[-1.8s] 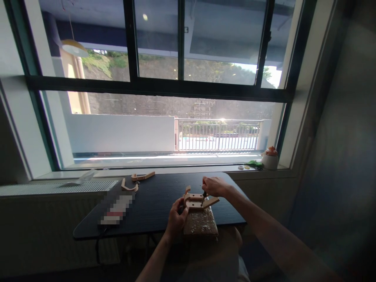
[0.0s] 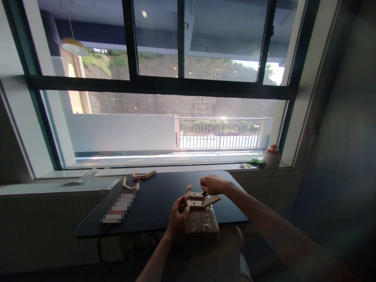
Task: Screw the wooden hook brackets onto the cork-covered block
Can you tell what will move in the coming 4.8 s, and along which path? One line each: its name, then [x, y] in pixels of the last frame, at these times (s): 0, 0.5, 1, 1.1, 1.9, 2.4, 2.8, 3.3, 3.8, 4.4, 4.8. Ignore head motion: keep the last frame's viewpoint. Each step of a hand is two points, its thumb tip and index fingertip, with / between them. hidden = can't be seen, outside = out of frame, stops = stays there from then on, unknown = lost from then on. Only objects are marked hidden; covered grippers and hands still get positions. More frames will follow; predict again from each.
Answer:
right hand: [203, 188]/[203, 188] [201, 185]/[203, 187] [203, 187]/[205, 188] [202, 185]/[206, 187] [201, 185]/[204, 185] [202, 186]/[205, 187] [200, 185]/[204, 187] [202, 187]/[204, 188] [208, 185]/[212, 188] [202, 184]/[205, 186] [204, 186]/[204, 185]

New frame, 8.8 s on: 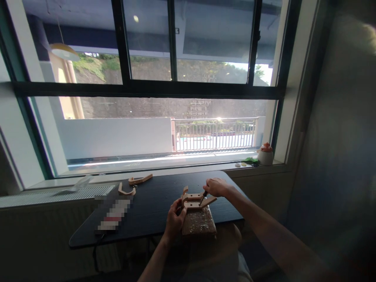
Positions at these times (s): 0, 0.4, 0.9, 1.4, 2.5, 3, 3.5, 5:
right hand: [204, 187]/[208, 189] [199, 188]/[200, 189] stops

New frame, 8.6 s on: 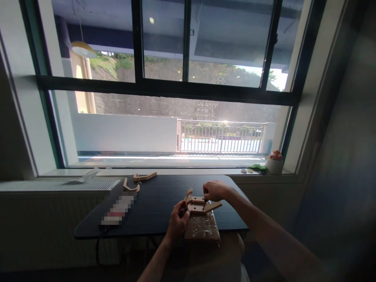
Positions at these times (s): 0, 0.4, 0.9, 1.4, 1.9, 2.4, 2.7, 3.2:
left hand: [189, 209]/[187, 201] [189, 209]/[188, 201] [189, 210]/[187, 201] [189, 209]/[188, 202] [189, 209]/[187, 201] [189, 209]/[187, 201] [185, 212]/[181, 202] [190, 229]/[196, 238]

